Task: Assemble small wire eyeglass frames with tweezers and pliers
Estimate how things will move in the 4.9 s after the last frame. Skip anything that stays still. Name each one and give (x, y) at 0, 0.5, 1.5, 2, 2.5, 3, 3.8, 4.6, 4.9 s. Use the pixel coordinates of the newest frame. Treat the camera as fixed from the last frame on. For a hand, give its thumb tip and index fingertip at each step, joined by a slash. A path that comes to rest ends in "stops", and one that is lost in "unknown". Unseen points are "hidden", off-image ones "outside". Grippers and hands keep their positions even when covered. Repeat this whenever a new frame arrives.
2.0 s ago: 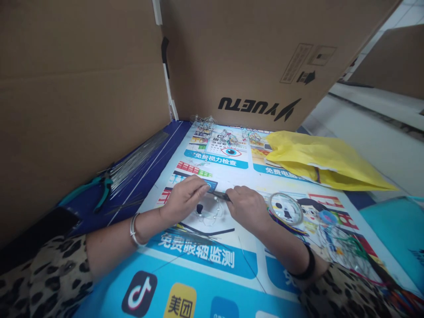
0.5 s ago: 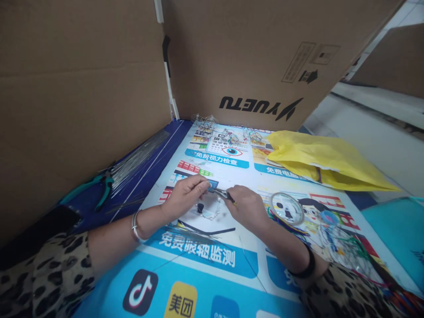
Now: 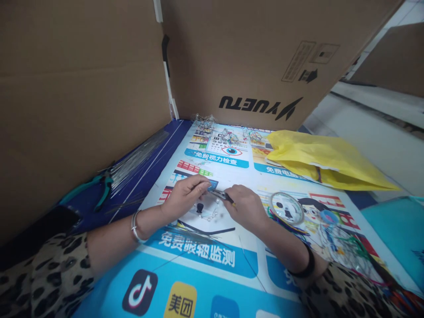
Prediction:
yellow-handled pliers: (227, 197) (225, 203) (223, 204) (223, 202) (225, 200) (226, 200) (231, 195) (226, 203) (222, 208)
small bent silver wire frame: (211, 207) (210, 211) (208, 214) (207, 212) (208, 207) (208, 207) (204, 203) (202, 208) (201, 213)
left hand: (208, 184)/(210, 188) (212, 190)/(214, 195) (212, 191)/(212, 198) (211, 190)/(212, 196) (209, 184)/(209, 190) (210, 185)/(209, 190) (209, 180)/(209, 186) (210, 184)/(213, 189) (213, 188)/(214, 197)
right hand: (226, 200)/(225, 198) (225, 206)/(223, 205) (223, 207)/(223, 203) (223, 205)/(223, 202) (223, 203)/(222, 200) (224, 202)/(223, 199) (222, 196)/(225, 200) (219, 209)/(218, 210) (214, 213)/(218, 216)

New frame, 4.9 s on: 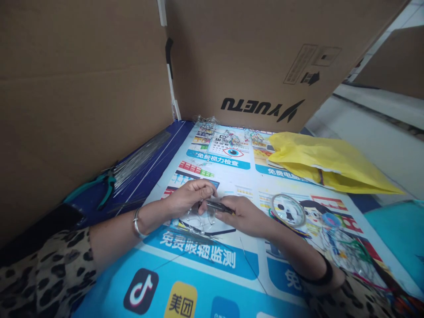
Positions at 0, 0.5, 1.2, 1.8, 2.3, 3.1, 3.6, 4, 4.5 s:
yellow-handled pliers: (223, 208) (222, 211) (232, 195) (236, 191) (235, 192) (231, 198) (228, 193) (227, 192) (232, 193)
small bent silver wire frame: (202, 214) (206, 215) (210, 206) (212, 203) (216, 201) (194, 194) (188, 193) (190, 205) (212, 207)
left hand: (215, 189)/(215, 197) (215, 194)/(214, 201) (213, 189)/(216, 187) (209, 200)/(217, 202) (206, 215)/(222, 213) (198, 176)/(200, 178) (187, 166)/(190, 171) (189, 179)/(191, 182) (205, 186)/(207, 187)
right hand: (216, 214)/(219, 217) (213, 215)/(223, 220) (225, 197)/(231, 204) (228, 192)/(232, 198) (227, 193)/(232, 200) (224, 200)/(228, 204) (224, 196)/(226, 187) (228, 195)/(228, 189) (211, 221)/(216, 193)

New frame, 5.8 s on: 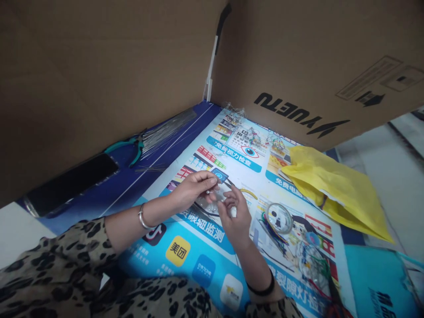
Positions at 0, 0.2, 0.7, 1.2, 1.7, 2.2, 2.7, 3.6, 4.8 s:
small bent silver wire frame: (215, 195) (215, 196) (215, 198) (217, 198) (217, 197) (220, 198) (220, 198) (221, 198) (226, 193)
left hand: (218, 180)/(218, 184) (218, 180)/(217, 187) (217, 180)/(218, 185) (218, 181)/(216, 186) (217, 180)/(215, 183) (219, 185)/(218, 192) (219, 184)/(219, 194) (218, 185)/(217, 195) (222, 209)/(227, 186)
right hand: (220, 204)/(231, 187) (219, 204)/(221, 188) (228, 198)/(223, 195) (231, 197)/(234, 183) (231, 198)/(232, 185) (234, 195)/(235, 185) (236, 195)/(234, 192) (236, 197)/(233, 192) (228, 190)/(229, 183)

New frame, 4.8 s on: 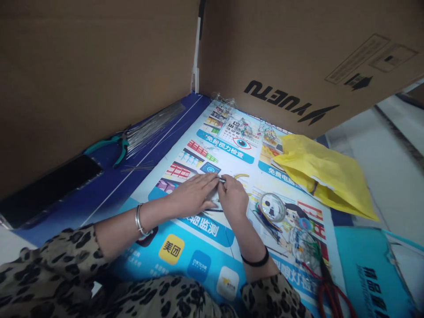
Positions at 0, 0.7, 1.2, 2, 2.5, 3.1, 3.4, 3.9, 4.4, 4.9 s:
small bent silver wire frame: (218, 186) (220, 182) (210, 185) (214, 183) (224, 179) (220, 180) (218, 179) (214, 182) (212, 188) (213, 189)
left hand: (215, 203)/(219, 180) (212, 191)/(214, 172) (204, 183)/(213, 173) (205, 180)/(213, 170) (223, 186)/(224, 169) (218, 190)/(226, 166) (214, 186)/(226, 168) (200, 179)/(211, 179) (205, 202)/(210, 195) (204, 199)/(206, 198)
right hand: (221, 183)/(222, 177) (234, 176)/(231, 170) (211, 187)/(212, 180) (227, 180)/(223, 176) (231, 179)/(227, 174) (221, 182)/(219, 178) (220, 182)/(219, 177) (225, 179)/(222, 176) (220, 182)/(218, 178) (219, 182)/(218, 180)

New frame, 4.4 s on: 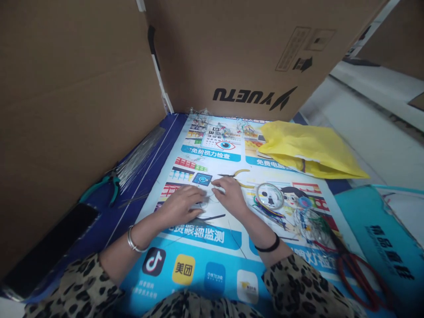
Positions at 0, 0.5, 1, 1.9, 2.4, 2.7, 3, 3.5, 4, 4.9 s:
left hand: (204, 212)/(207, 204) (202, 210)/(205, 208) (202, 213)/(199, 210) (199, 203)/(202, 195) (197, 201)/(202, 196) (197, 200)/(201, 197) (197, 200)/(199, 199) (195, 195)/(201, 192) (192, 191)/(196, 187) (198, 201)/(207, 193)
right hand: (214, 189)/(212, 185) (214, 189)/(211, 187) (210, 196)/(210, 187) (215, 196)/(211, 191) (211, 198)/(214, 198) (213, 195)/(211, 183) (212, 196)/(210, 184) (215, 193)/(211, 183) (219, 187)/(214, 187) (209, 201)/(208, 185)

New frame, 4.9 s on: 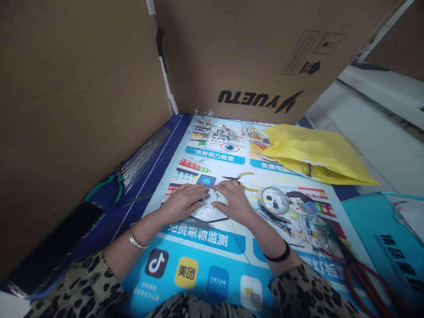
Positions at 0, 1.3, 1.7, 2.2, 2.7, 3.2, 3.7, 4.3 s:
left hand: (202, 203)/(211, 196) (204, 211)/(212, 208) (204, 209)/(212, 206) (200, 199)/(208, 194) stops
right hand: (213, 203)/(212, 187) (216, 195)/(216, 187) (217, 195)/(216, 187) (217, 195)/(216, 186) (211, 204)/(213, 185) stops

